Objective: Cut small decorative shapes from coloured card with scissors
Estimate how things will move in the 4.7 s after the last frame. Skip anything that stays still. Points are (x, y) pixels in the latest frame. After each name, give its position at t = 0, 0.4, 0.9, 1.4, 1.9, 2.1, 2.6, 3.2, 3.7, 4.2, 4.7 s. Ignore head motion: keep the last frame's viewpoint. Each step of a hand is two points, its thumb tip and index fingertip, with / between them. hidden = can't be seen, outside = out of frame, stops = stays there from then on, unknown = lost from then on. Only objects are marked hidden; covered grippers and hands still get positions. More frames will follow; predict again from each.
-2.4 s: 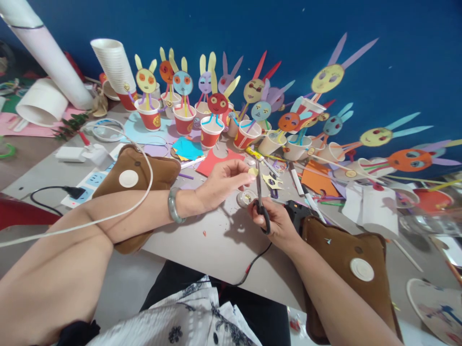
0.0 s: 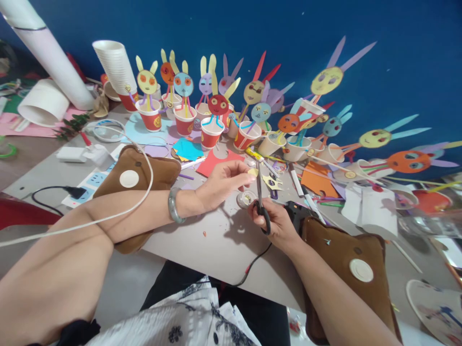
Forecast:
left hand: (257, 177)/(249, 179) (244, 157)/(249, 175) (258, 177)/(249, 178) (257, 178)/(249, 179) (256, 178)/(248, 180) (255, 177)/(247, 179) stops

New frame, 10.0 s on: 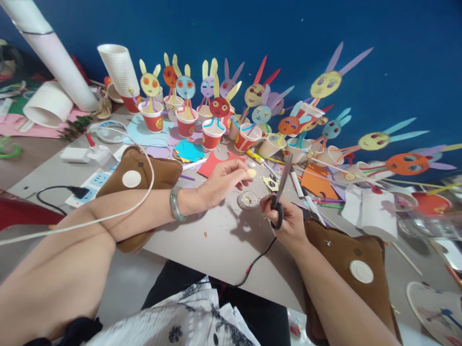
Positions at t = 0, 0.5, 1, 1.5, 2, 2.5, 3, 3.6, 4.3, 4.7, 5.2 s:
black-handled scissors: (279, 195) (284, 190) (273, 191) (266, 190) (266, 190) (262, 193) (251, 194) (275, 187) (280, 187) (259, 200) (279, 193)
small yellow card circle: (252, 173) (263, 165) (190, 220) (176, 220) (194, 223) (188, 204) (181, 200) (209, 200) (247, 200) (245, 197) (243, 194)
left hand: (252, 172)/(245, 177) (263, 162)/(255, 169) (188, 222)/(182, 219) (173, 217)/(165, 218) (195, 223)/(192, 220) (187, 201)/(182, 205) (180, 196)/(175, 195) (197, 189)/(199, 194) (245, 196)/(247, 195) (237, 174)/(235, 172) (241, 197)/(246, 190)
right hand: (268, 209)/(267, 215) (269, 192)/(277, 199) (259, 192)/(268, 199) (254, 195)/(267, 202) (255, 194)/(268, 204) (249, 199)/(261, 202) (244, 202)/(254, 203) (258, 195)/(265, 191) (265, 194)/(274, 193) (252, 210)/(264, 210) (256, 202)/(268, 202)

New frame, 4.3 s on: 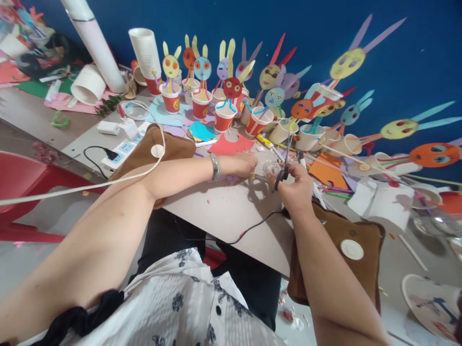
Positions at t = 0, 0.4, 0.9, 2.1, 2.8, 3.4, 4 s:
black-handled scissors: (284, 167) (262, 178) (282, 171) (275, 174) (276, 174) (274, 174) (256, 179)
small yellow card circle: (251, 179) (250, 175) (248, 170) (253, 179) (254, 178) hidden hidden
yellow card scrap: hidden hidden hidden hidden (259, 177) (252, 160) (251, 159)
left hand: (251, 176)/(252, 174) (245, 153)/(243, 151) (245, 172)/(251, 168) (252, 179)/(247, 180) (258, 183)/(249, 183) (256, 162)/(246, 166) (255, 159)/(241, 162)
right hand: (269, 173)/(278, 173) (254, 187)/(266, 187) (259, 178)/(270, 180) (254, 181)/(259, 182) (252, 179)/(259, 183) (259, 179)/(262, 187) (248, 193)/(251, 197)

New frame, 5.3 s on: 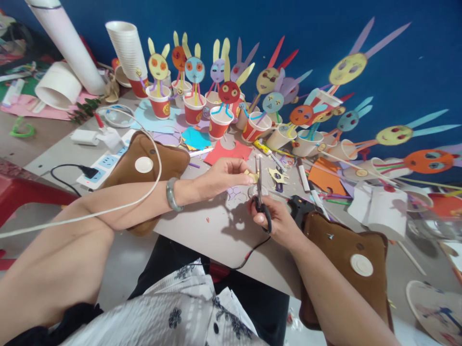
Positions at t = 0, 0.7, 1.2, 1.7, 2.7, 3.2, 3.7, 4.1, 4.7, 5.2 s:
yellow card scrap: (253, 177) (252, 175) (251, 174) (252, 175) (249, 173) (247, 171) (248, 170) (249, 168) (249, 168) (250, 172)
left hand: (260, 179)/(244, 180) (250, 146)/(247, 176) (271, 180)/(244, 180) (265, 182)/(244, 181) (259, 177)/(241, 178) (254, 176)/(242, 177) stops

